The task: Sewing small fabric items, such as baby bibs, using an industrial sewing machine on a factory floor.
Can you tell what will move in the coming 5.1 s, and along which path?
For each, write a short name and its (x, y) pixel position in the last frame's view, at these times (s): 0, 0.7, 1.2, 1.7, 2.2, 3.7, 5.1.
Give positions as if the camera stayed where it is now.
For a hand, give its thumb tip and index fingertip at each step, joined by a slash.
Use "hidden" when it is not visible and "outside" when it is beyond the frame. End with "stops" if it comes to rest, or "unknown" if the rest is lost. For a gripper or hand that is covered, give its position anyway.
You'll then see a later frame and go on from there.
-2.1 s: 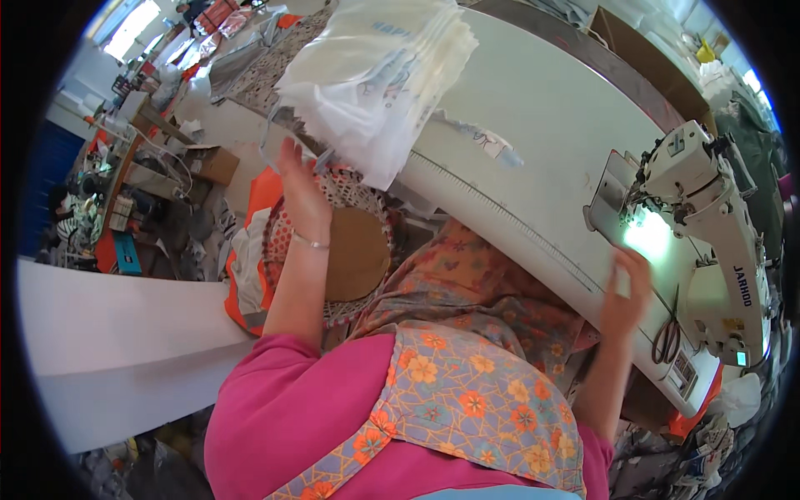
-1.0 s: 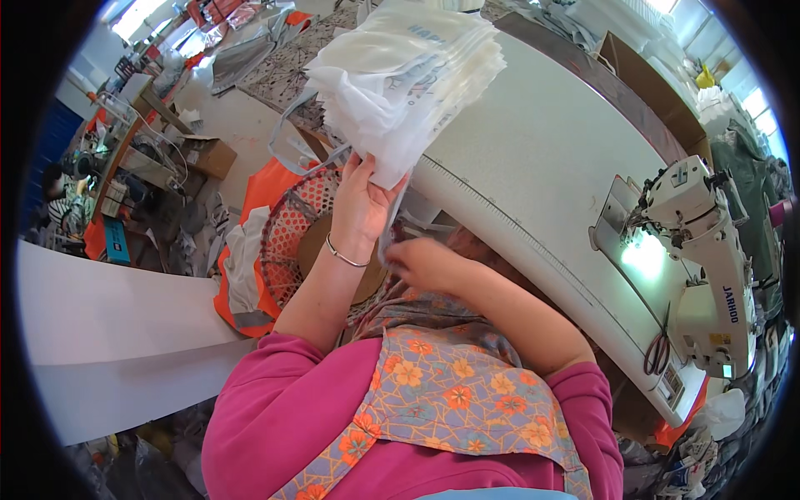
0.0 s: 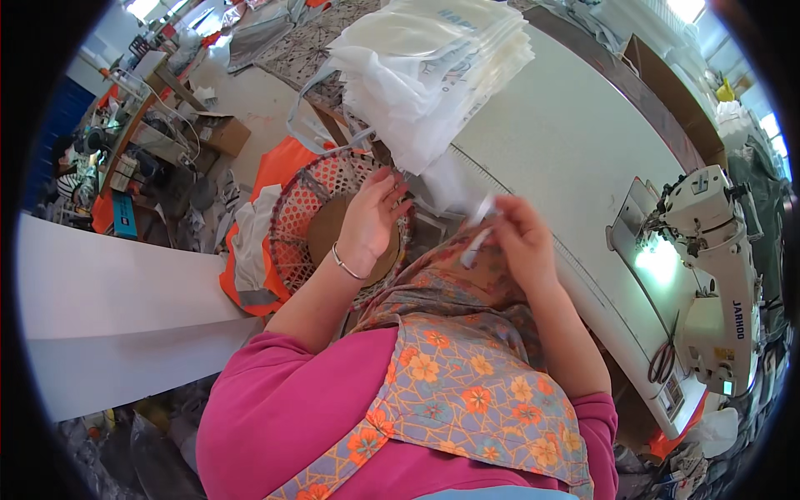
bunch of pale blue-grey fabric strips: (456, 197) (428, 187) (428, 187) (428, 187) (313, 112) (406, 201) (373, 172)
white bib piece with blue HAPP lettering: (425, 31) (425, 31) (425, 31) (439, 20) (423, 24) stops
left hand: (383, 171)/(388, 164) (352, 168)/(352, 150) (482, 74)/(456, 23) (448, 43)/(428, 22) (366, 138)/(359, 131) (418, 155)/(425, 145) (372, 165)/(377, 164)
right hand: (493, 217)/(487, 201) (474, 272)/(465, 251) (520, 303)/(520, 289) (522, 256)/(517, 242) (472, 157)/(477, 133) (469, 122)/(450, 125) (469, 106)/(459, 104)

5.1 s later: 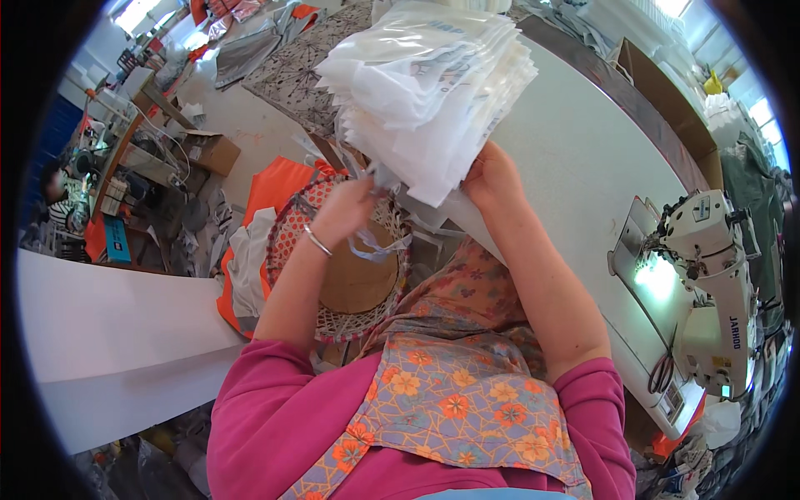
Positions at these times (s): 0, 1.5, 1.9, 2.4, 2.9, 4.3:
bunch of pale blue-grey fabric strips: (372, 206) (340, 87) (330, 95) (335, 58) (315, 72) (303, 274)
left hand: (370, 196)/(375, 194) (343, 122)/(336, 108) (326, 102)/(325, 96) (346, 64)/(356, 57) (290, 67)/(297, 57) (340, 283)/(358, 277)
right hand: (469, 133)/(459, 130) (499, 137)/(485, 132) (546, 119)/(551, 98) (525, 86)/(511, 88) (541, 106)/(539, 105) (293, 391)/(293, 408)

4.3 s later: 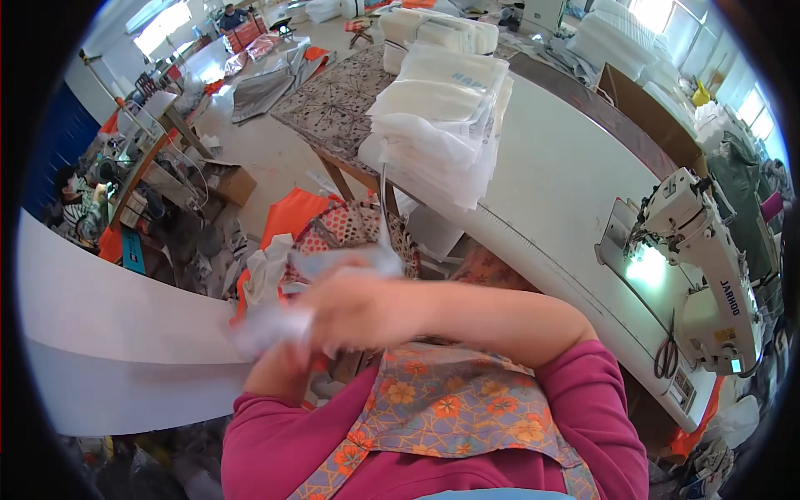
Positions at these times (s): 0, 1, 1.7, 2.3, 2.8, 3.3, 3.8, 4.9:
bunch of pale blue-grey fabric strips: (328, 269) (609, 198) hidden hidden hidden hidden hidden hidden
white bib piece with blue HAPP lettering: (444, 81) (444, 81) (444, 81) (444, 81) (425, 77) (416, 72) (425, 62) (500, 88)
left hand: (363, 267)/(378, 263) (454, 258)/(473, 243) (355, 159)/(357, 150) (318, 117)/(307, 97) (420, 110)/(411, 102) (411, 89)/(400, 93) (416, 68)/(418, 65) (463, 92)/(473, 88)
right hand: (321, 337)/(317, 359) (676, 129)/(681, 111) (485, 182)/(492, 170) (501, 233)/(505, 207) (584, 282)/(581, 271) (580, 286)/(578, 277) (581, 286)/(580, 276) (527, 246)/(524, 227)

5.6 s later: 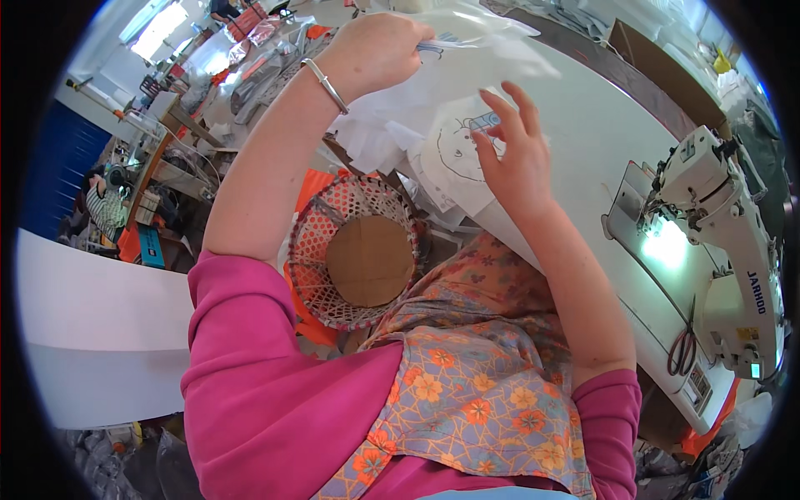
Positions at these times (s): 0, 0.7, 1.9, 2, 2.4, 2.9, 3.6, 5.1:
white bib piece with blue HAPP lettering: (469, 31) outside (619, 155) (636, 153) (583, 223) (575, 220) (582, 204) (582, 204)
bear-print fabric panel: (469, 147) (469, 147) (469, 147) (469, 147) (469, 147) (478, 141) (480, 145) (699, 149)
bear-print fabric panel: (429, 181) (429, 181) (429, 181) (429, 181) (429, 181) (429, 181) (447, 191) (452, 7)
white foam backing sheet: (500, 62) (436, 48) (406, 57) stops
left hand: (407, 47)/(421, 40) outside (606, 102)/(611, 96) (591, 161)/(599, 153) (552, 266)/(564, 232) (481, 214)/(480, 176) (424, 180)/(430, 179) (434, 18)/(447, 41)
right hand: (478, 133)/(487, 95) (442, 96)/(429, 83) (622, 168)/(614, 142) (632, 170)/(616, 145) (609, 225)/(613, 198) (614, 220)/(630, 192) (490, 190)/(484, 169) (732, 171)/(731, 156)

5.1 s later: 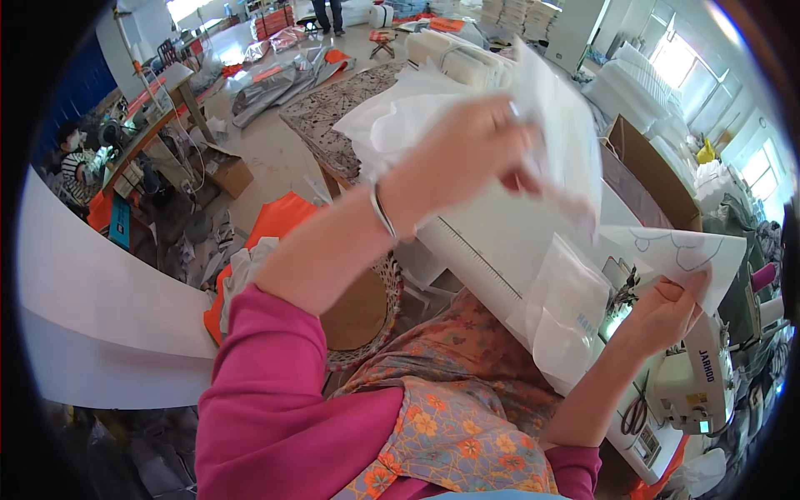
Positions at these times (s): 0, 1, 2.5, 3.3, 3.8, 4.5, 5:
bear-print fabric panel: (675, 260) (445, 108) hidden hidden hidden hidden hidden
bear-print fabric panel: (560, 137) (397, 117) hidden hidden hidden hidden hidden
left hand: (533, 132)/(529, 151) (359, 86)/(350, 76) (583, 288)/(581, 273) (592, 278)/(590, 274) (595, 277)/(597, 270) (608, 277)/(607, 268) (598, 276)/(594, 271)
right hand: (699, 279)/(700, 267) (456, 144)/(442, 119) (562, 375)/(572, 354) (558, 374)/(569, 352) (600, 351)/(603, 330) (583, 336)/(584, 318) (576, 336)/(575, 318)

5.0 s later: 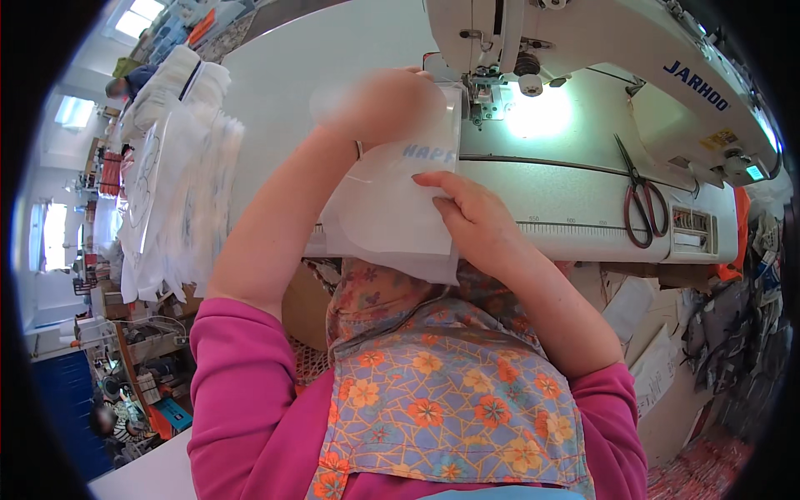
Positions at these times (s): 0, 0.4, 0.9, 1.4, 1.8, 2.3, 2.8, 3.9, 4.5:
white bib piece with blue HAPP lettering: (398, 179) (397, 178) (411, 208) (421, 203) (421, 197) (421, 199) (423, 199) (418, 185) (416, 181)
left hand: (428, 92)/(418, 91) (430, 90)/(432, 78) (452, 159)/(459, 122) (462, 153)/(469, 116) (463, 146)/(468, 110) (465, 148)/(470, 112) (466, 151)/(470, 114) (439, 264)/(467, 229) (447, 256)/(458, 226)
right hand: (443, 196)/(423, 176) (442, 201)/(428, 176) (471, 230)/(452, 199) (500, 135)/(484, 117) (502, 137)/(487, 117) (499, 147)/(484, 129) (503, 149)/(485, 129) (499, 264)/(487, 258) (501, 236)/(487, 224)

